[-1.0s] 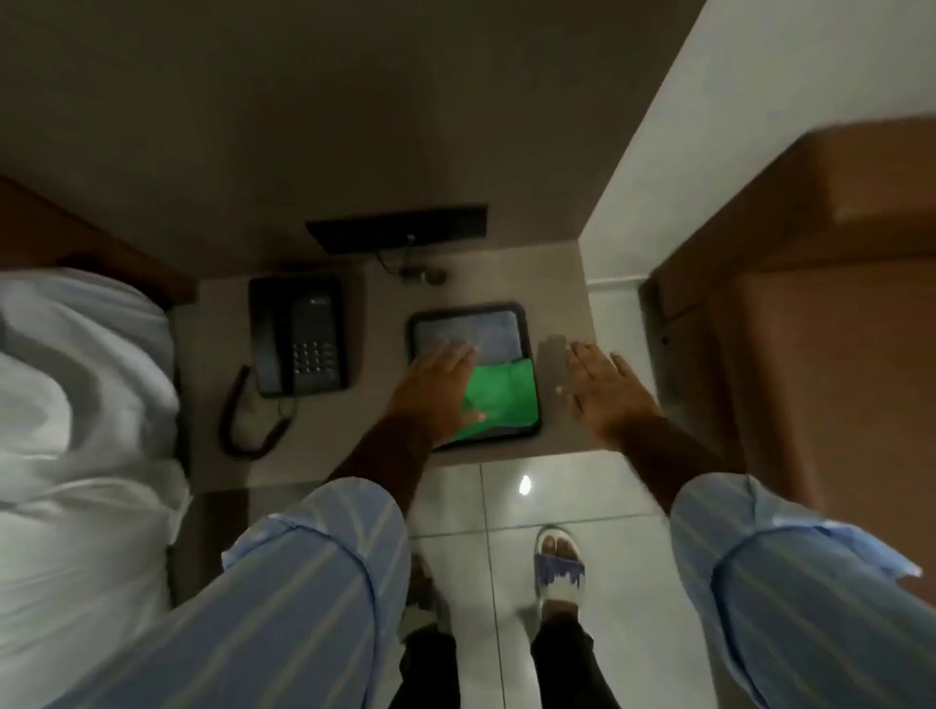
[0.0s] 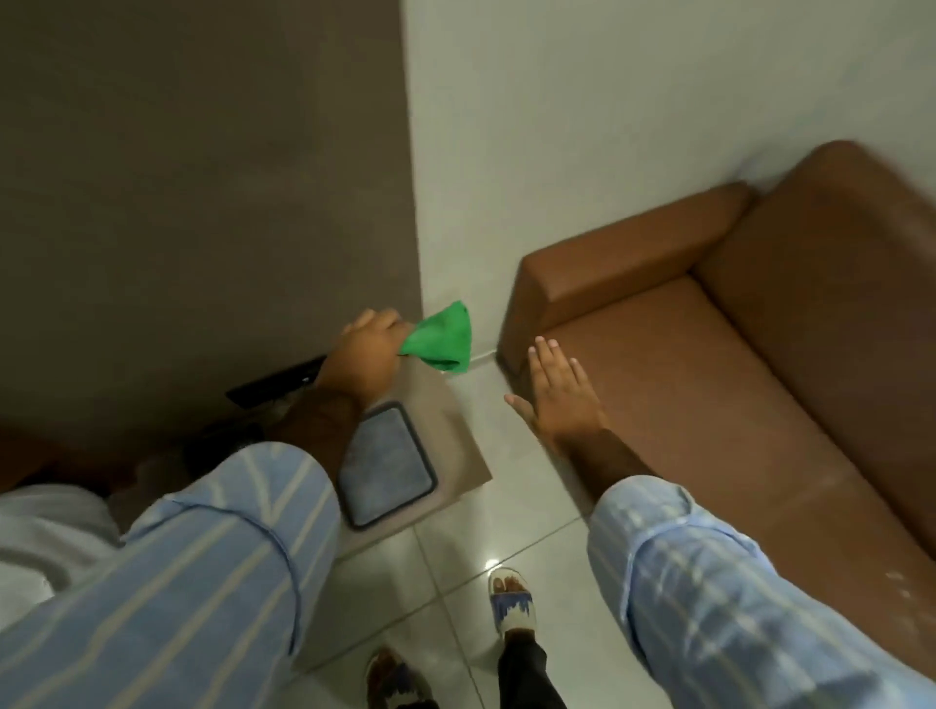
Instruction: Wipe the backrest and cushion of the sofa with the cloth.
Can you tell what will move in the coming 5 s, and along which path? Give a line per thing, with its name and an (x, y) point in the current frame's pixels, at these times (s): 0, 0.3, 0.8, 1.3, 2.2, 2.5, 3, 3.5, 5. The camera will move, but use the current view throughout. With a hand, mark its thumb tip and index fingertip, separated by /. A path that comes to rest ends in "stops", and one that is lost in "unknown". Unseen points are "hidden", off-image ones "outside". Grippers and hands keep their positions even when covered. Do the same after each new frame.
green cloth: (439, 339) (673, 318) outside outside outside outside outside (935, 584) outside
left hand: (396, 354)/(404, 339) (602, 326)/(631, 288) outside outside outside outside outside outside outside
right hand: (510, 395)/(538, 365) (760, 447)/(793, 387) outside outside outside outside stops

